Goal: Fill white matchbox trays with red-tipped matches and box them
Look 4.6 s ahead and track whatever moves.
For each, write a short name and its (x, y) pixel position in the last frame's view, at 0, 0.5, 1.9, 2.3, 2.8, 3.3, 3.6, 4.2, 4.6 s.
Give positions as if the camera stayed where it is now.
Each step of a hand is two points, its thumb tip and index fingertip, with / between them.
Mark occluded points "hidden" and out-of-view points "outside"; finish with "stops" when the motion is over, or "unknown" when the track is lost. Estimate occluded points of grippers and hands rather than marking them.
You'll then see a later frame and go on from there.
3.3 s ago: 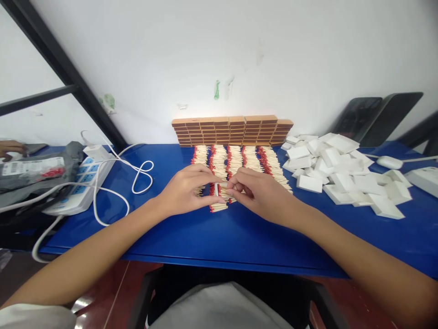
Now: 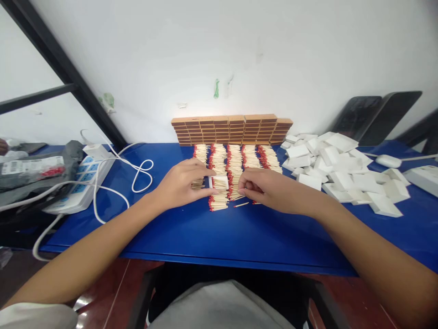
white matchbox tray: (219, 183) (224, 190) (220, 185) (224, 188) (223, 188) (221, 182) (222, 183) (221, 183) (224, 188)
red-tipped match: (242, 205) (242, 205) (238, 208) (229, 187) hidden hidden hidden hidden hidden
small bunch of red-tipped matches: hidden hidden hidden hidden hidden hidden (235, 198) (235, 198) (232, 189)
left hand: (219, 194)/(218, 176) (225, 203)/(226, 184) (220, 195)/(220, 177) (224, 201)/(226, 181) (225, 201)/(225, 176) (220, 193)/(220, 171) (220, 193)/(221, 173) (220, 193)/(220, 172) (224, 201)/(224, 179)
right hand: (242, 189)/(245, 194) (232, 189)/(236, 192) (251, 207)/(252, 211) (236, 189)/(239, 192) (233, 185)/(233, 185) (245, 195)/(244, 198) (249, 201)/(248, 203) (250, 202)/(249, 204) (242, 191)/(244, 193)

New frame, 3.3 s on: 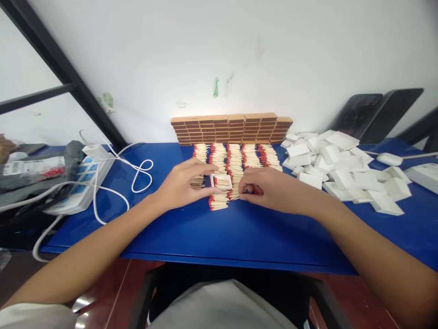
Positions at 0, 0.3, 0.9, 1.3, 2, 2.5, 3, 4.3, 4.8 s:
small bunch of red-tipped matches: hidden (236, 197) (235, 198) (232, 188) (227, 186) hidden hidden hidden hidden
red-tipped match: hidden hidden hidden (241, 201) (241, 201) (236, 201) (236, 203) (226, 188) (226, 188)
left hand: (220, 193)/(219, 171) (220, 193)/(221, 173) (220, 192)/(219, 172) (224, 200)/(224, 179) (224, 201)/(226, 179) (220, 193)/(221, 172) (221, 195)/(221, 174) (227, 200)/(227, 178) (226, 201)/(227, 178)
right hand: (245, 194)/(244, 198) (249, 200)/(248, 203) (250, 201)/(250, 204) (242, 190)/(244, 193) (237, 186)/(237, 189) (248, 204)/(246, 207) (247, 201)/(247, 205) (235, 192)/(235, 195) (235, 191)/(236, 196)

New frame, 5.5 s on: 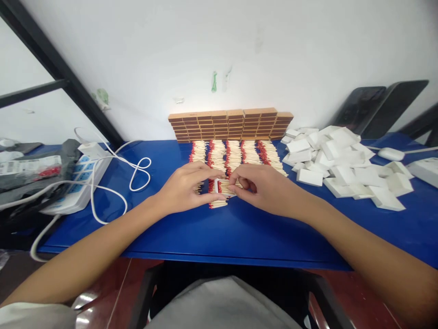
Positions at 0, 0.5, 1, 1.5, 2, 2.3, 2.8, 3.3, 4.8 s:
white matchbox tray: (224, 186) (217, 177) (221, 179) (221, 181) (224, 185) (219, 175) (219, 176) (219, 176) (224, 186)
left hand: (226, 198)/(226, 176) (216, 186)/(215, 165) (219, 189)/(219, 168) (220, 191)/(220, 169) (224, 197)/(224, 174) (219, 185)/(215, 165) (218, 186)/(216, 166) (218, 187)/(217, 167) (226, 198)/(225, 176)
right hand: (234, 188)/(235, 190) (243, 193)/(242, 196) (242, 193)/(242, 198) (240, 186)/(244, 190) (233, 183)/(233, 186) (244, 181)/(245, 186) (244, 189)/(245, 192) (244, 185)/(248, 190) (232, 183)/(232, 186)

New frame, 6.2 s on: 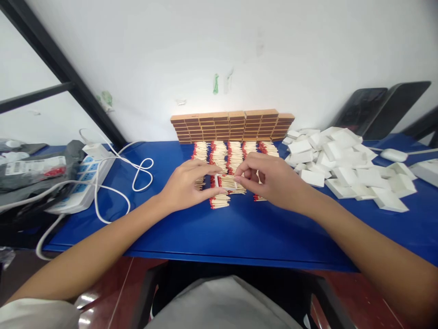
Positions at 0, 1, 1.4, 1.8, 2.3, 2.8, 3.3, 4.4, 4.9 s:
left hand: (226, 192)/(223, 172) (219, 182)/(215, 165) (220, 184)/(216, 167) (220, 185)/(216, 167) (220, 187)/(217, 168) (219, 187)/(218, 168) (222, 189)/(219, 170) (228, 198)/(227, 177) (227, 195)/(225, 174)
right hand: (236, 178)/(240, 181) (242, 193)/(243, 194) (247, 189)/(250, 192) (247, 189)/(249, 193) (251, 195)/(251, 199) (252, 196)/(254, 199) (245, 186)/(252, 188) (235, 180)/(235, 182) (237, 177)/(235, 180)

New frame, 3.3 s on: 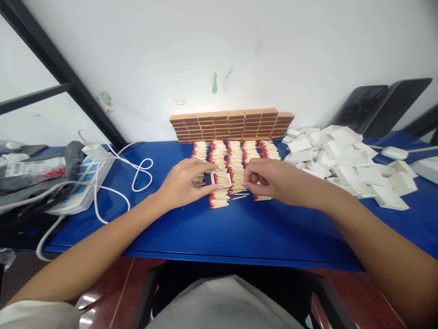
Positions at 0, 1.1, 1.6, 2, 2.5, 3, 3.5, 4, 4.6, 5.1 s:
left hand: (222, 188)/(219, 169) (228, 198)/(227, 176) (227, 194)/(225, 174) (222, 184)/(218, 168) (222, 185)/(218, 169) (221, 186)/(218, 168) (222, 187)/(219, 169) (222, 187)/(219, 169) (225, 194)/(221, 172) (227, 196)/(223, 174)
right hand: (245, 186)/(252, 187) (235, 179)/(235, 181) (237, 177)/(234, 180) (247, 197)/(248, 199) (254, 198)/(253, 201) (253, 192)/(256, 198) (252, 196)/(253, 200) (247, 195)/(249, 197) (237, 184)/(239, 188) (236, 181)/(237, 183)

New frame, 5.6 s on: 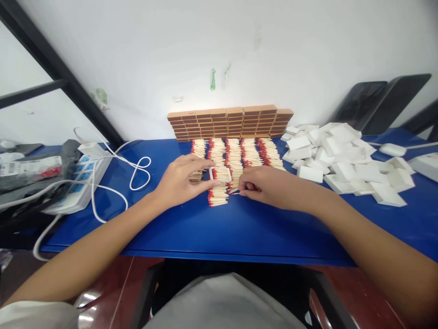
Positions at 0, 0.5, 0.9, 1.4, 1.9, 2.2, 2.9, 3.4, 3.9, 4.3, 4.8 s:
left hand: (220, 184)/(216, 167) (221, 185)/(217, 167) (220, 185)/(217, 167) (220, 185)/(216, 167) (223, 191)/(218, 171) (225, 192)/(221, 172) (227, 197)/(225, 176) (225, 195)/(223, 173) (224, 192)/(226, 176) (222, 188)/(223, 172) (220, 185)/(223, 168)
right hand: (246, 193)/(246, 196) (242, 191)/(242, 195) (240, 193)/(244, 195) (244, 193)/(244, 197) (234, 182)/(236, 186) (230, 182)/(232, 186) (227, 182)/(229, 184) (227, 180)/(229, 183) (228, 174)/(231, 177) (230, 175)/(232, 180) (227, 171)/(227, 171)

